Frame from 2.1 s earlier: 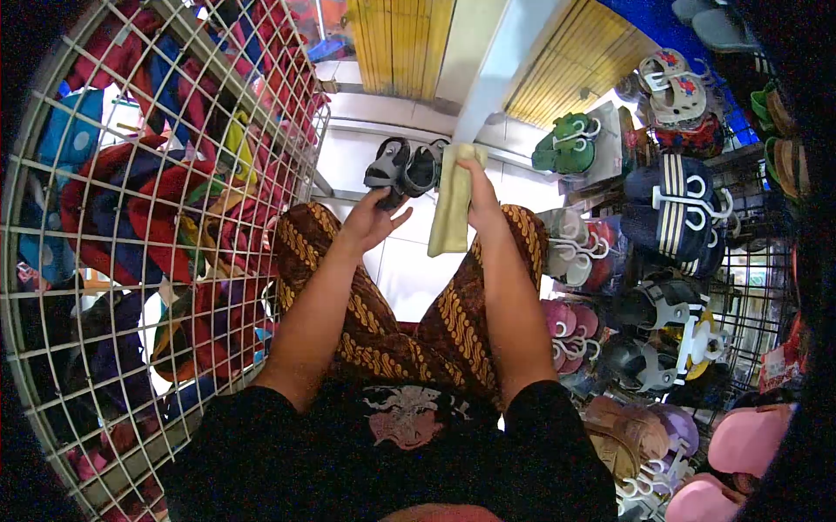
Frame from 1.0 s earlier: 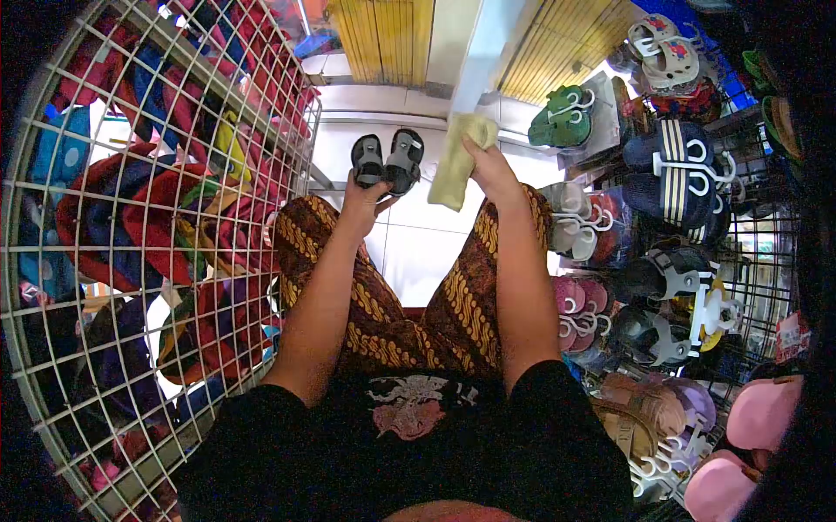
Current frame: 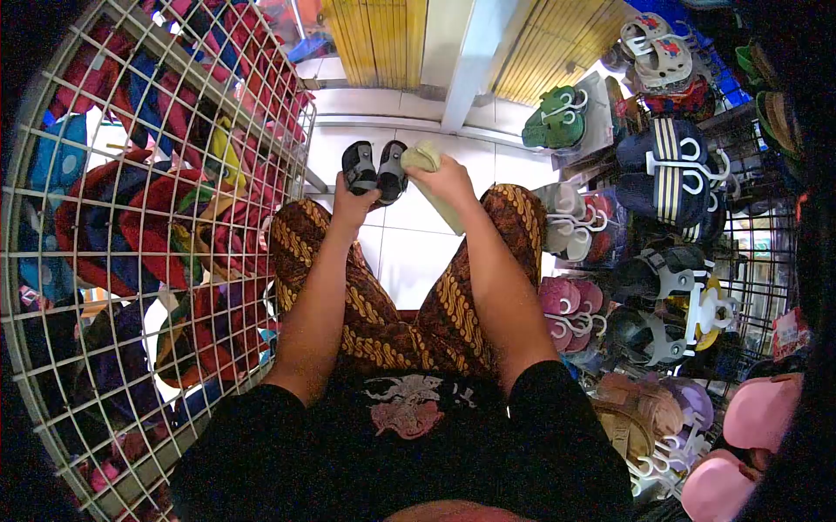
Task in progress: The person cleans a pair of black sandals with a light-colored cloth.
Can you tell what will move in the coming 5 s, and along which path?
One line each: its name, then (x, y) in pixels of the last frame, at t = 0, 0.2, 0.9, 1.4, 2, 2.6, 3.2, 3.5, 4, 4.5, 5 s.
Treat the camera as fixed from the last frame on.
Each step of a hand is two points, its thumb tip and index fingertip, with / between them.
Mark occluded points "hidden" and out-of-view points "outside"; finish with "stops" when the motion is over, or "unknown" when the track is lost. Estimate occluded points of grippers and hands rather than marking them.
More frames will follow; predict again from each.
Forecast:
pair of black and grey sandals: (375, 170) (376, 169) (377, 177) (382, 180) (389, 183) (380, 166) (377, 168) (378, 169) (385, 167) (356, 162) (430, 194)
pale yellow-beige cloth: (428, 176) (429, 177) (419, 165) (416, 177) (430, 153) (430, 177) (434, 182) (429, 180) (438, 180) (446, 180) (489, 158)
left hand: (381, 192)/(356, 168) (380, 192)/(356, 170) (387, 195)/(364, 177) (392, 198)/(367, 180) (389, 191)/(375, 184) (375, 178)/(385, 180) (372, 177)/(381, 178) (378, 182)/(385, 179) (383, 184)/(384, 172) (358, 187)/(363, 184) (430, 200)/(475, 184)
right hand: (409, 167)/(426, 155) (408, 167)/(429, 157) (417, 175)/(427, 159) (421, 183)/(426, 164) (428, 165)/(439, 149) (418, 158)/(423, 160) (419, 158)/(421, 165) (410, 164)/(417, 165) (424, 157)/(435, 162) (442, 155)/(445, 156) (488, 150)/(490, 142)

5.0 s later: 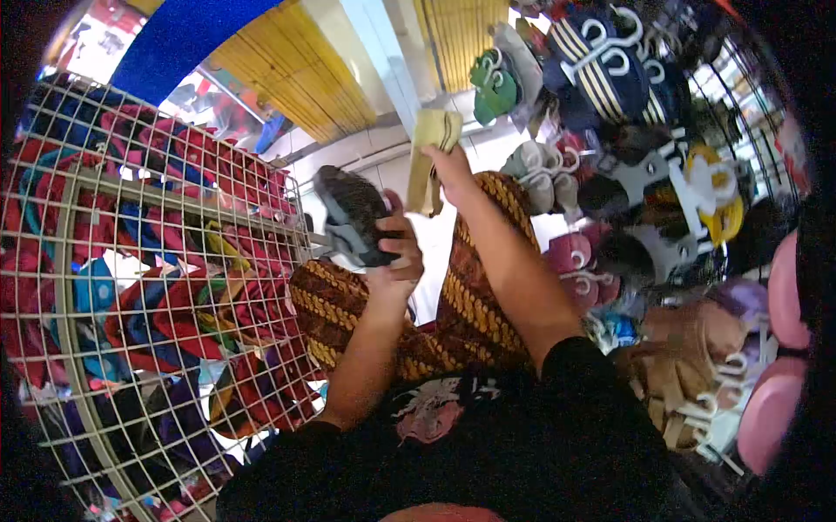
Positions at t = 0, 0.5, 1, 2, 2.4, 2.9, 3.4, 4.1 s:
pair of black and grey sandals: (355, 217) (434, 214) (466, 234) stops
pale yellow-beige cloth: (430, 157) (475, 185) (493, 269) (463, 298) (467, 288) (525, 282) (521, 264) (477, 290)
left hand: (360, 221)/(387, 190) (429, 236)/(434, 220) (460, 255)/(456, 225) (452, 247)/(450, 219) (454, 270)/(456, 226) (464, 275)/(458, 225) (465, 264)/(454, 228) (468, 262)/(455, 223)
right hand: (423, 150)/(425, 142) (478, 202)/(482, 157) (491, 292)/(505, 251) (471, 317)/(462, 285) (475, 307)/(465, 278) (526, 272)/(521, 247) (504, 265)/(520, 238) (497, 305)/(463, 265)

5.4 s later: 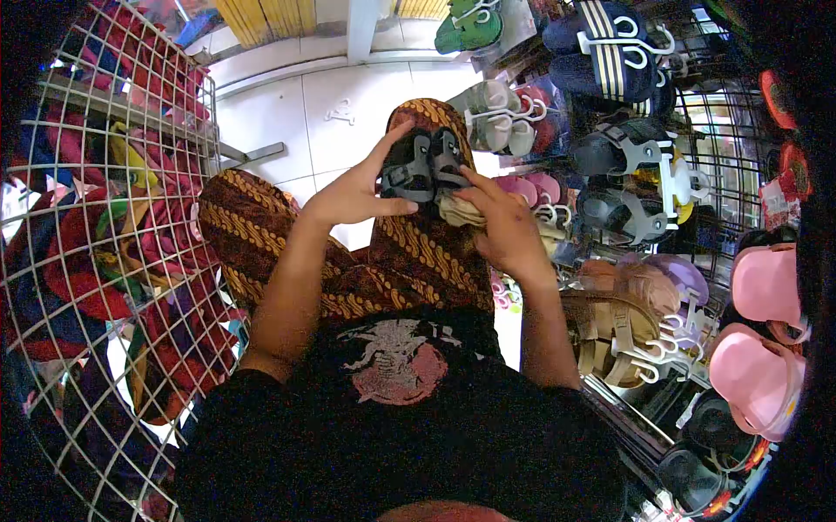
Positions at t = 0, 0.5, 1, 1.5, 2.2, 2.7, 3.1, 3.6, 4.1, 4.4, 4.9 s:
pair of black and grey sandals: (426, 166) (423, 177) (428, 166) (432, 166) (427, 170) (432, 165) (429, 173) (392, 171) (306, 101) (318, 50) (312, 61)
pale yellow-beige cloth: (464, 213) (463, 217) (464, 221) (440, 245) (475, 241) (462, 241) (456, 245) (467, 262) (497, 211) (424, 1) (345, 26)
left hand: (418, 206)/(412, 128) (422, 221)/(430, 156) (439, 179)/(415, 152) (445, 187)/(419, 154) (429, 192)/(418, 155) (429, 182)/(420, 149) (427, 186)/(422, 154) (376, 146)/(385, 140) (299, 87)/(317, 85) (315, 37)/(322, 40) (313, 42)/(319, 51)
right hand: (485, 232)/(463, 194) (488, 230)/(455, 201) (477, 248)/(461, 194) (463, 252)/(443, 218) (473, 258)/(477, 221) (459, 259)/(475, 214) (460, 266)/(475, 223) (466, 276)/(487, 240) (484, 215)/(508, 191) outside (343, 31)/(349, 15)

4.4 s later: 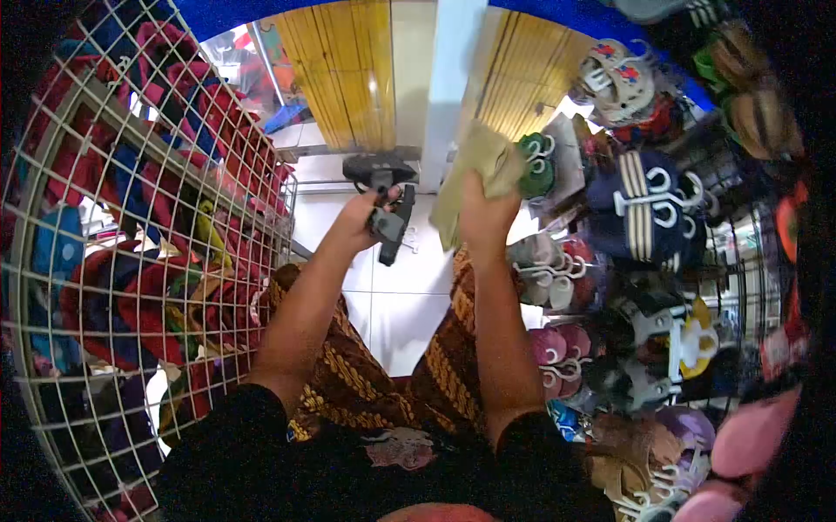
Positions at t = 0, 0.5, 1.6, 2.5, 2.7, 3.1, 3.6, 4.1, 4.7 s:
pair of black and grey sandals: (385, 200) (383, 197) (397, 198) (390, 218) (402, 230) (392, 228) (389, 217) (380, 215) (373, 210)
pale yellow-beige cloth: (474, 176) (415, 169) (417, 170) (434, 211) (429, 224) (428, 223) (429, 216) (428, 216) (411, 199)
left hand: (384, 187)/(390, 192) (386, 179)/(391, 189) (394, 194)/(402, 187) (387, 203)/(399, 204) (401, 213)/(411, 214) (392, 211)/(400, 213) (391, 201)/(395, 210) (374, 197)/(387, 203) (368, 190)/(387, 198)
right hand: (468, 169)/(490, 150) (413, 173)/(420, 158) (418, 150)/(422, 169) (446, 170)/(432, 186) (430, 179)/(429, 198) (410, 200)/(421, 201) (412, 187)/(423, 191) (414, 190)/(415, 189) (396, 183)/(395, 184)

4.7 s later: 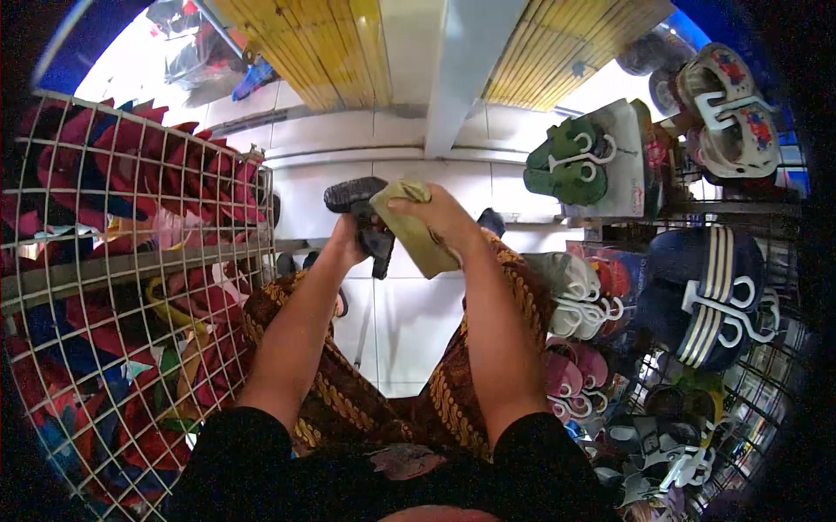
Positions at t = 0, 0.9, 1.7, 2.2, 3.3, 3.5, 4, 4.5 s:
pair of black and grey sandals: (364, 219) (373, 192) (372, 310) (464, 457) (474, 442) (484, 423) (467, 428) (466, 437)
pale yellow-beige cloth: (414, 227) (428, 190) (459, 391) (514, 515) (533, 449) (514, 472) (503, 474) (520, 450)
left hand: (356, 194)/(382, 200) (367, 170)/(379, 184) (371, 295)/(379, 294) (457, 453)/(483, 438) (469, 446)/(483, 429) (473, 421)/(479, 403) (471, 430)/(481, 410) (480, 436)/(491, 418)
right hand: (392, 206)/(391, 201) (433, 136)/(420, 141) (512, 374)/(479, 340) (538, 512)/(525, 492) (523, 444)/(537, 433) (497, 472)/(518, 459) (490, 479)/(515, 463) (510, 451)/(529, 441)

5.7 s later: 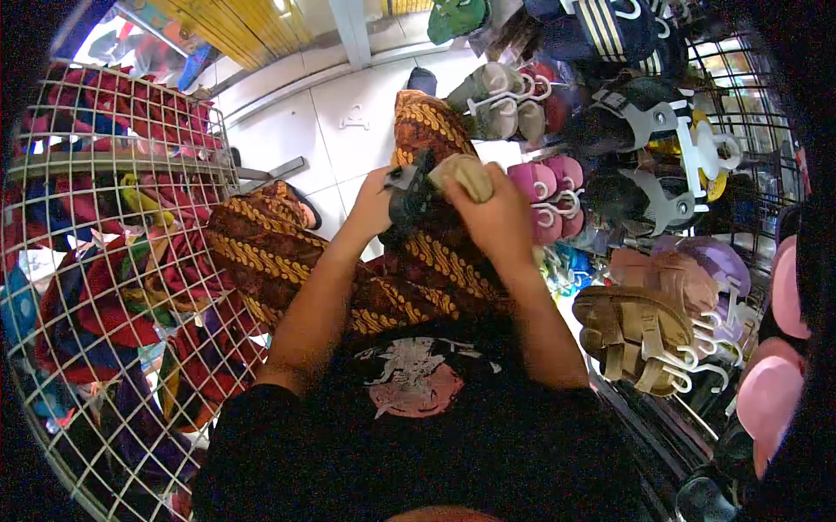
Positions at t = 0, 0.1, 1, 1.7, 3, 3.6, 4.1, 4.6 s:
pair of black and grey sandals: (409, 196) (410, 197) (392, 191) (380, 203) (339, 171) (307, 133) (319, 125) (298, 119)
pale yellow-beige cloth: (462, 177) (468, 178) (438, 143) (403, 185) (428, 160) (354, 93) (337, 107) (339, 113)
left hand: (412, 192)/(417, 182) (403, 186)/(411, 170) (403, 183)/(393, 151) (394, 192)/(389, 176) (324, 150)/(340, 140) (300, 124)/(309, 114) (310, 104)/(319, 103) (291, 106)/(297, 103)
right hand: (449, 187)/(470, 173) (449, 182)/(471, 171) (419, 157)/(455, 142) (395, 193)/(417, 167) (413, 160)/(430, 150) (344, 78)/(345, 73) (312, 99)/(328, 101) (315, 112)/(337, 107)

